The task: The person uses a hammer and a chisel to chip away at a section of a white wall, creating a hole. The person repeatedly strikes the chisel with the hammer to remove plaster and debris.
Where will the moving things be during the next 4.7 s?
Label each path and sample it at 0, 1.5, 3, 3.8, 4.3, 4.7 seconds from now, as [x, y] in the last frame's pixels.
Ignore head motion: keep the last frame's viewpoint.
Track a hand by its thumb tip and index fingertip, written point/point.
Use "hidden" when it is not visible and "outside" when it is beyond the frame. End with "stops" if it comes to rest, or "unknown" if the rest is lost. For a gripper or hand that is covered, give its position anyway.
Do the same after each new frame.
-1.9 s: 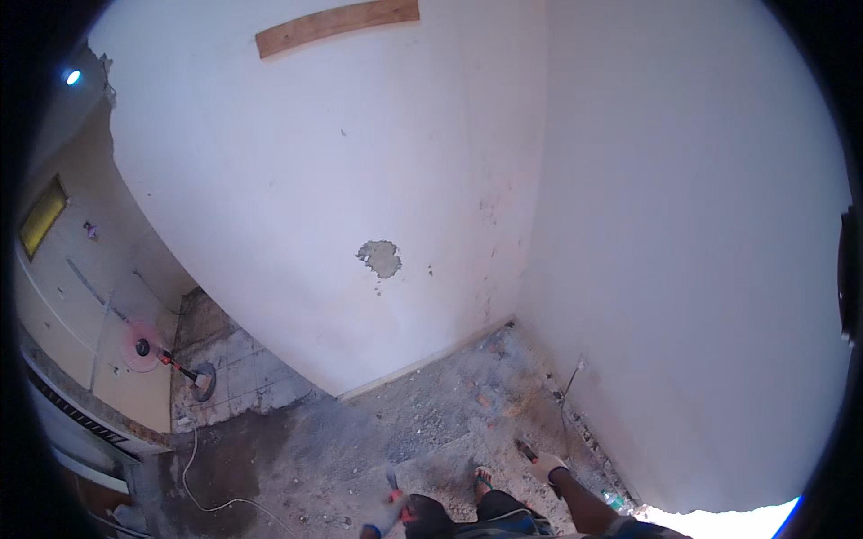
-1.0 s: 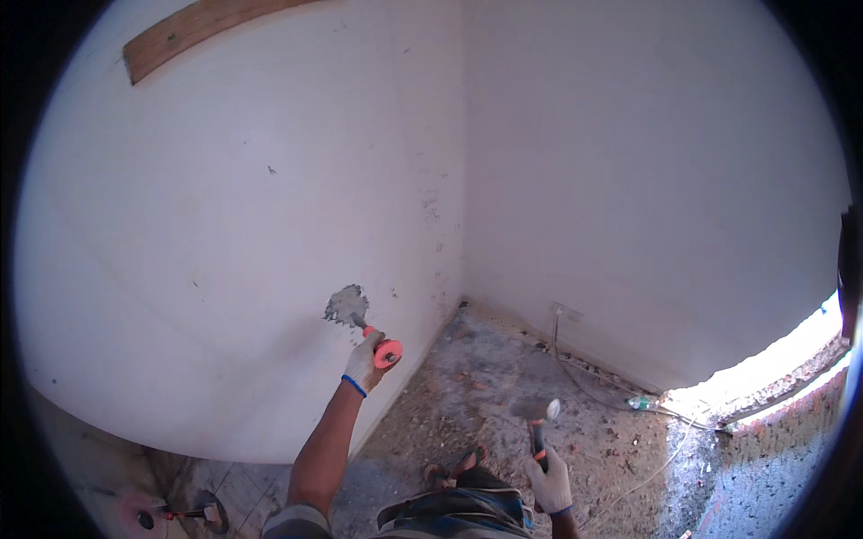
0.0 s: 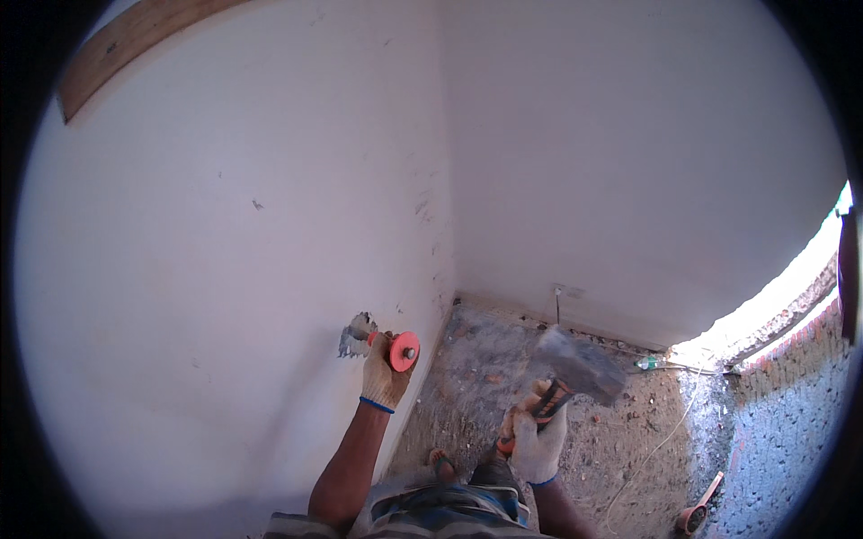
club hammer with black and orange handle: [565, 384] [702, 386] [704, 389] [683, 386] [466, 382] [747, 397]
right hand: [519, 418]/[533, 389] [644, 375]/[622, 384] [636, 389]/[623, 394] [626, 397]/[624, 400] [454, 419]/[464, 419] [699, 367]/[671, 371]

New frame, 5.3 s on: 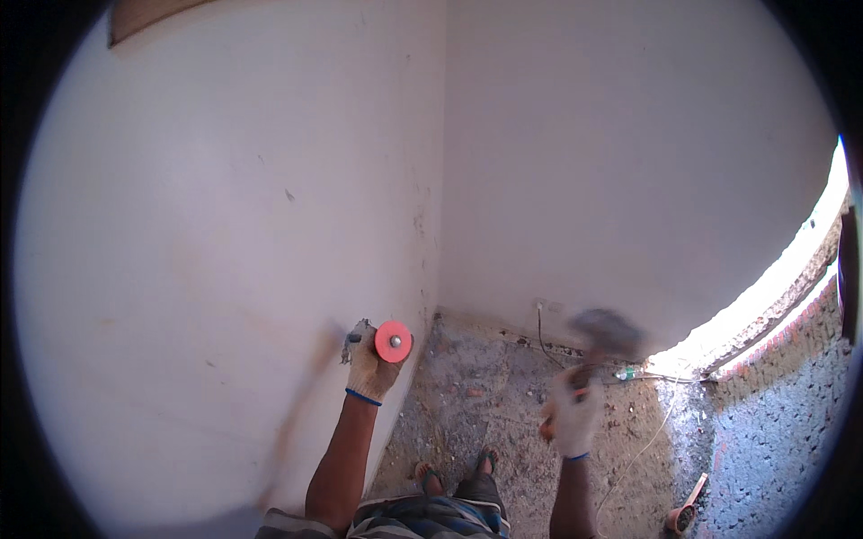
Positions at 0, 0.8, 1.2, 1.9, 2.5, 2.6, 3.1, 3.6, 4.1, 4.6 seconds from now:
steel chisel with orange hand guard: [387, 341] [373, 337] [376, 337] [374, 334] stops
club hammer with black and orange handle: [595, 357] [549, 371] [649, 406] [756, 373] [593, 359] [741, 347] [437, 387] [764, 393] [476, 396] [560, 375]
left hand: [372, 326]/[381, 327] [371, 326]/[375, 325] [374, 328]/[379, 326] [357, 325]/[368, 326] [360, 324]/[365, 321] [357, 321]/[362, 318] [375, 329]/[377, 323] [361, 322]/[365, 320] stops
right hand: [562, 379]/[567, 381] [523, 396]/[530, 394] [556, 373]/[533, 370] [712, 334]/[678, 339] [556, 374]/[554, 377] [671, 334]/[651, 349] [435, 419]/[440, 411] [723, 340]/[692, 341] [476, 424]/[483, 405] [478, 365]/[472, 357]

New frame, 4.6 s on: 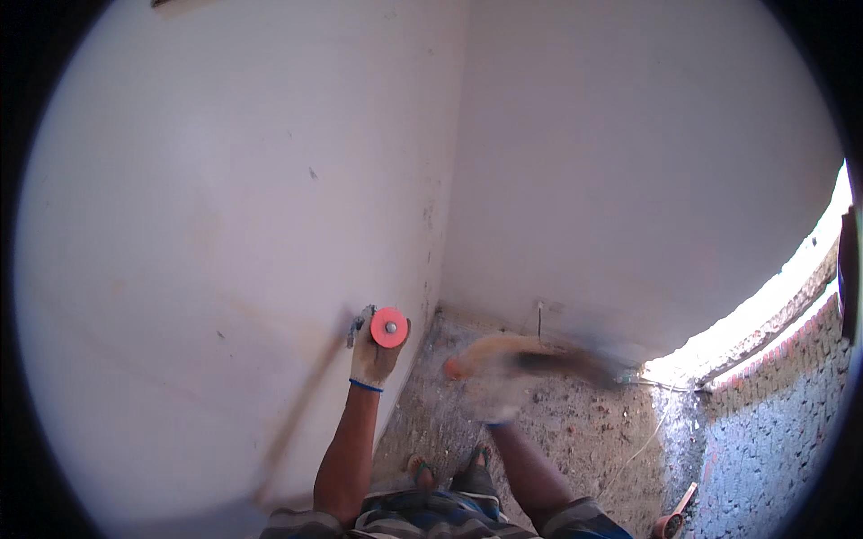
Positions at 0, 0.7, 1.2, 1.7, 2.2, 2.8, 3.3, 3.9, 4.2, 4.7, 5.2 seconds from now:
steel chisel with orange hand guard: [383, 326] [384, 330] [380, 331] [383, 330] [382, 331] [378, 332] [386, 328] [393, 329] [421, 419] [402, 404] [392, 377]
club hammer with black and orange handle: [566, 364] [721, 368] [446, 386] [742, 390] [500, 386] [424, 359] [512, 447] [536, 447] [538, 432] [557, 418] [569, 393]
left hand: [379, 322]/[384, 315] [381, 319]/[388, 320] [409, 335]/[396, 325] [386, 323]/[387, 319] [415, 336]/[395, 322] [412, 343]/[396, 323] [375, 310]/[386, 312] [398, 321]/[400, 324] [428, 420]/[432, 424] [388, 389]/[400, 387] [376, 358]/[390, 357]
right hand: [495, 354]/[489, 347] [659, 362]/[645, 368] [440, 417]/[450, 411] [692, 352]/[666, 348] [482, 416]/[490, 423] [432, 389]/[440, 386] [504, 478]/[514, 484] [531, 479]/[538, 483] [541, 463]/[548, 466] [566, 444]/[573, 444] [566, 426]/[568, 425]

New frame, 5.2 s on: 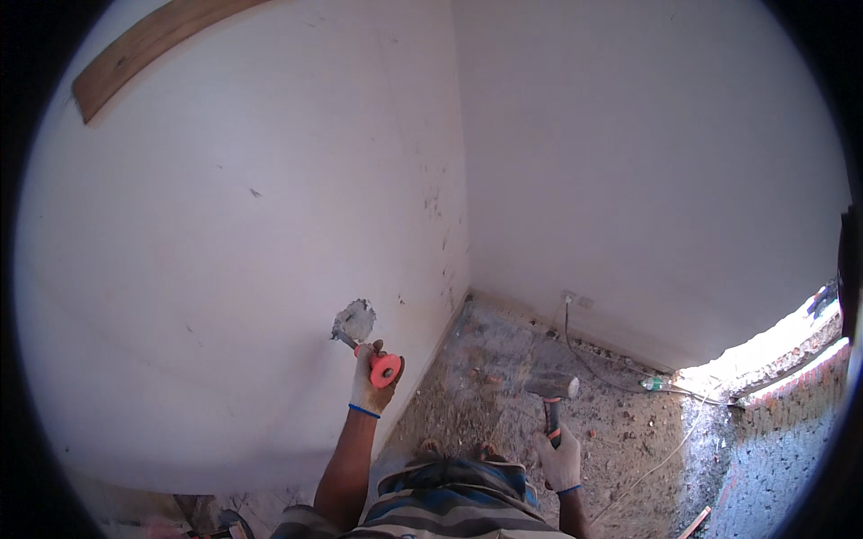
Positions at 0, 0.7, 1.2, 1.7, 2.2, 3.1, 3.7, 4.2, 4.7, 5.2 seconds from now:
steel chisel with orange hand guard: [378, 364] [382, 358] [384, 352] [380, 350] [379, 347] [382, 355] [385, 353] [380, 348] [372, 345] [371, 349]
club hammer with black and orange handle: [552, 403] [577, 461] [510, 406] [431, 382] [535, 434] [407, 390] [630, 479] [435, 393] [407, 376] [704, 450]
left hand: [363, 346]/[378, 346] [370, 339]/[378, 342] [378, 336]/[380, 343] [382, 339]/[381, 340] [371, 331]/[375, 337] [374, 344]/[379, 347] [382, 339]/[384, 345] [372, 333]/[377, 338] [369, 332]/[375, 338] [361, 330]/[365, 334]
right hand: [541, 438]/[545, 436] [505, 419]/[512, 422] [476, 411]/[482, 418] [414, 411]/[425, 421] [486, 400]/[478, 398] [405, 414]/[415, 414] [563, 429]/[554, 439] [424, 419]/[438, 412] [414, 411]/[424, 406] [624, 403]/[596, 406]

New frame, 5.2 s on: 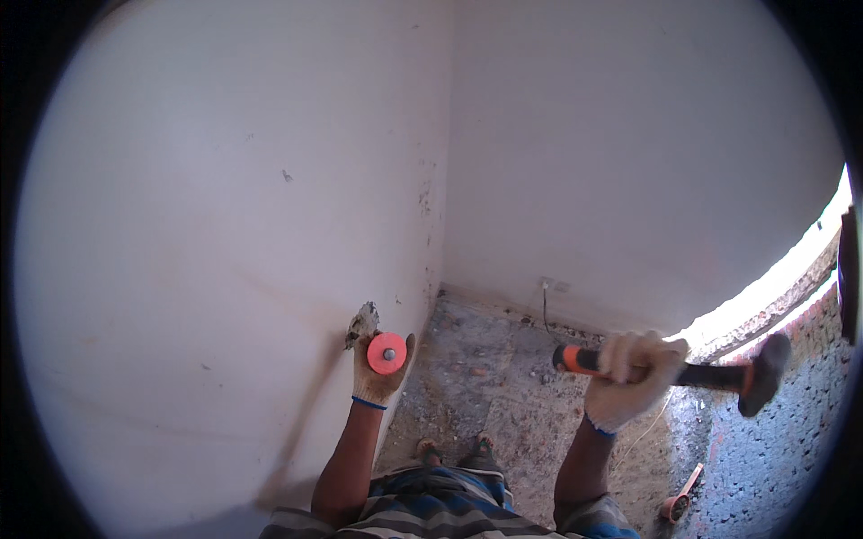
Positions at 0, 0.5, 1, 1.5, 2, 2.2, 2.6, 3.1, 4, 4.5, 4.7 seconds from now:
steel chisel with orange hand guard: [382, 350] [383, 355] [383, 350] [414, 372] [408, 339] [408, 331] [408, 323] [405, 316] [405, 361] [401, 347] [405, 348]
club hammer with black and orange handle: [723, 377] [475, 382] [444, 377] [533, 400] [608, 364] [637, 364] [488, 347] [657, 290] [529, 335] [505, 360] [503, 370]
left hand: [369, 332]/[374, 335] [374, 336]/[377, 342] [391, 344]/[394, 346] [411, 353]/[414, 358] [396, 318]/[403, 318] [393, 314]/[399, 314] [387, 309]/[394, 308] [384, 304]/[389, 305] [395, 343]/[399, 349] [388, 335]/[391, 336] [390, 333]/[396, 334]
right hand: [655, 355]/[632, 362] [467, 415]/[476, 410] [451, 403]/[459, 402] [516, 432]/[522, 440] [571, 387]/[572, 390] [592, 365]/[593, 367] [472, 360]/[476, 365] [603, 290]/[596, 296] [518, 366]/[519, 364] [499, 390]/[502, 385] [493, 396]/[496, 390]

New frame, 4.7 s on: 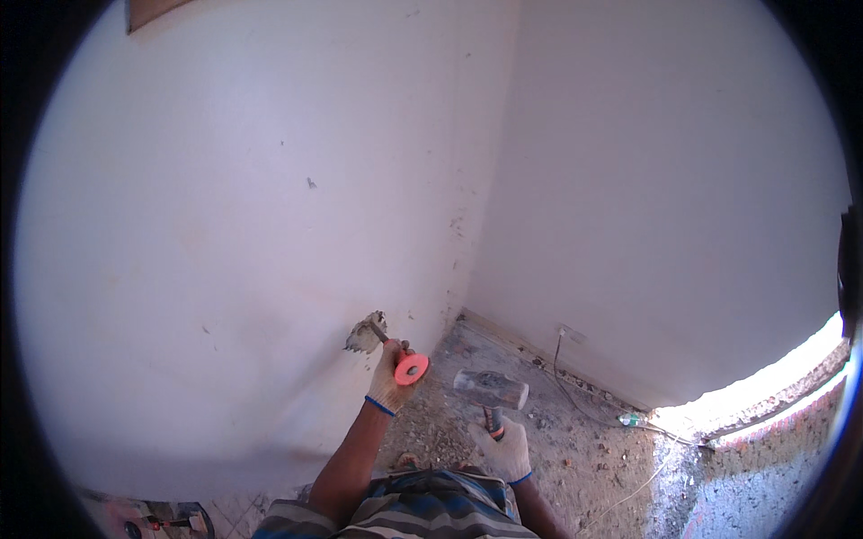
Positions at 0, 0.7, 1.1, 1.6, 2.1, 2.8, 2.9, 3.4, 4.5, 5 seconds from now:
steel chisel with orange hand guard: [405, 361] [395, 363] [393, 347] [394, 344] [398, 337] [406, 342] [406, 341] [408, 345] [402, 333] [409, 337]
club hammer with black and orange handle: [491, 406] [473, 431] [427, 391] [435, 372] [611, 400] [677, 402] [570, 403] [586, 351] [445, 356] [696, 346]
left hand: [394, 343]/[399, 346] [392, 341]/[394, 338] [383, 326]/[393, 321] [384, 327]/[391, 331] [384, 321]/[391, 323] [393, 324]/[399, 330] [394, 324]/[399, 329] [395, 325]/[401, 333] [392, 315]/[403, 318] [394, 320]/[403, 324]
right hand: [474, 428]/[479, 423] [448, 448]/[455, 451] [424, 414]/[431, 403] [450, 398]/[461, 395] [531, 385]/[526, 375] [574, 377]/[576, 364] [497, 380]/[498, 372] [543, 364]/[544, 372] [452, 388]/[463, 388] [631, 324]/[621, 339]

